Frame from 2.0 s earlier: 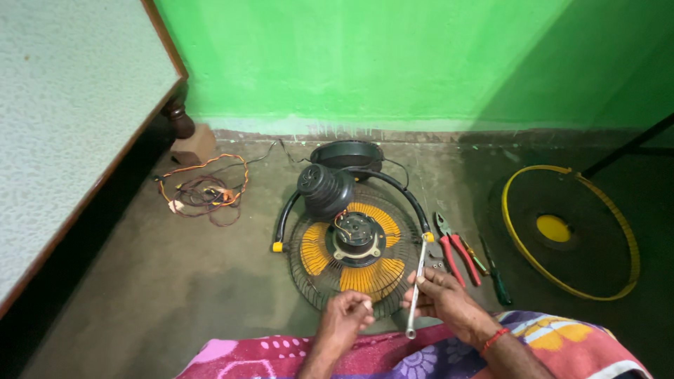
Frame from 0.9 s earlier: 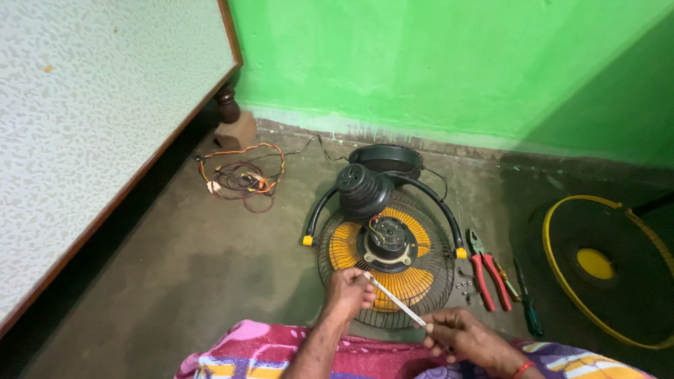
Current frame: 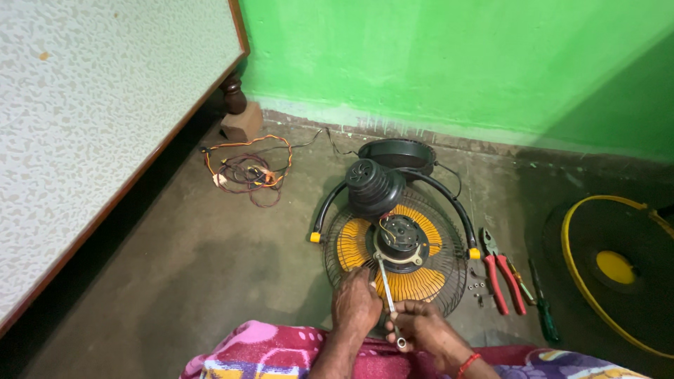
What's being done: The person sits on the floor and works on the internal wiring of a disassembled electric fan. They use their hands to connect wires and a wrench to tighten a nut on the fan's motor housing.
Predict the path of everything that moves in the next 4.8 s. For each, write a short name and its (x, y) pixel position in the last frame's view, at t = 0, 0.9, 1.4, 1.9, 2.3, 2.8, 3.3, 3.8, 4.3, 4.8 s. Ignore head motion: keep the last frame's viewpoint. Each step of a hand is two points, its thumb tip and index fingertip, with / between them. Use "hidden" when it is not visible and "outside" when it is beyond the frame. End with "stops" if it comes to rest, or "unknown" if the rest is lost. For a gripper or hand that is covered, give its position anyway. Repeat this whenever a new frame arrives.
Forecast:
left hand: (370, 285)/(366, 267) (371, 287)/(366, 272) (384, 300)/(355, 265) (388, 297)/(346, 260) (386, 297)/(345, 262) (385, 298)/(346, 262) (384, 299)/(346, 263) (387, 296)/(345, 261) (379, 283)/(319, 280) (375, 280)/(341, 295)

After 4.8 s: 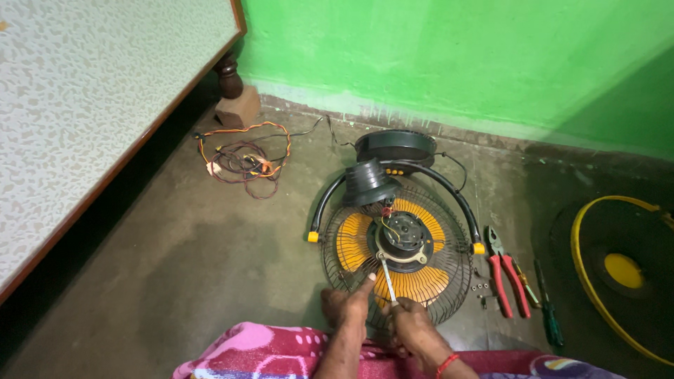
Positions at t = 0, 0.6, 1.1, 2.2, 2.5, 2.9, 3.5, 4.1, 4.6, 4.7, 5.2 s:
silver ring wrench: (393, 296) (402, 294) (388, 291) (386, 292) (385, 291) (384, 291) (379, 293) (386, 293) stops
left hand: (374, 277)/(338, 292) (368, 277)/(335, 286) (365, 272)/(327, 279) (362, 269)/(328, 280) (361, 269)/(330, 282) (362, 270)/(329, 281) (362, 270)/(329, 281) (363, 270)/(330, 278) (364, 271)/(331, 278) stops
right hand: (393, 306)/(385, 313) (401, 296)/(397, 307) (389, 300)/(382, 310) (387, 298)/(381, 310) (387, 305)/(383, 300) (389, 321)/(389, 278) (379, 329)/(385, 278) (395, 326)/(391, 277) stops

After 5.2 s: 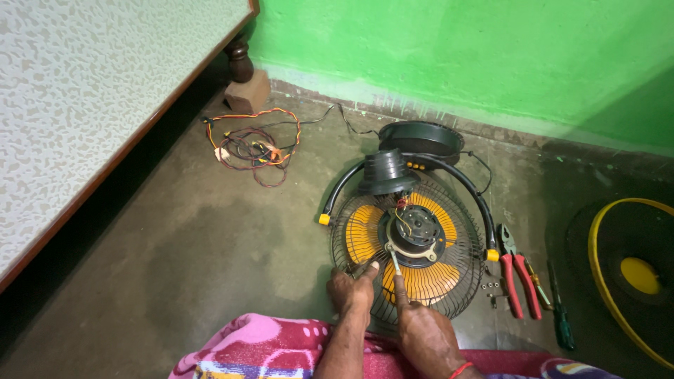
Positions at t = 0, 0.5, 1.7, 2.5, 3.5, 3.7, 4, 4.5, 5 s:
silver ring wrench: (402, 290) (402, 290) (404, 290) (405, 290) (411, 287) (413, 287) (408, 288) (412, 287) (438, 299)
right hand: (411, 323)/(406, 274) (412, 323)/(406, 273) (414, 326)/(408, 275) (419, 328)/(412, 273) (430, 324)/(413, 268) (437, 325)/(414, 270) (428, 324)/(409, 268) (420, 325)/(414, 272) (454, 327)/(441, 285)

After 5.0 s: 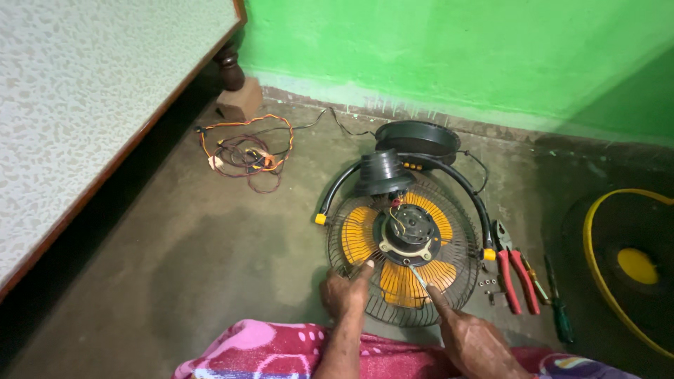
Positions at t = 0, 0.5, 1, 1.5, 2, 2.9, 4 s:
silver ring wrench: (433, 297) (430, 296) (428, 294) (424, 299) (423, 298) (425, 312) (428, 306)
left hand: (372, 265)/(338, 273) (370, 266)/(328, 269) (376, 269)/(334, 248) (398, 291)/(382, 256) (408, 297)/(398, 261) (415, 310)/(407, 265) (415, 314)/(406, 272)
right hand: (450, 324)/(435, 282) (450, 333)/(435, 283) (443, 340)/(430, 282) (436, 337)/(430, 284) (432, 330)/(427, 286) (430, 320)/(425, 325) (426, 309)/(426, 316)

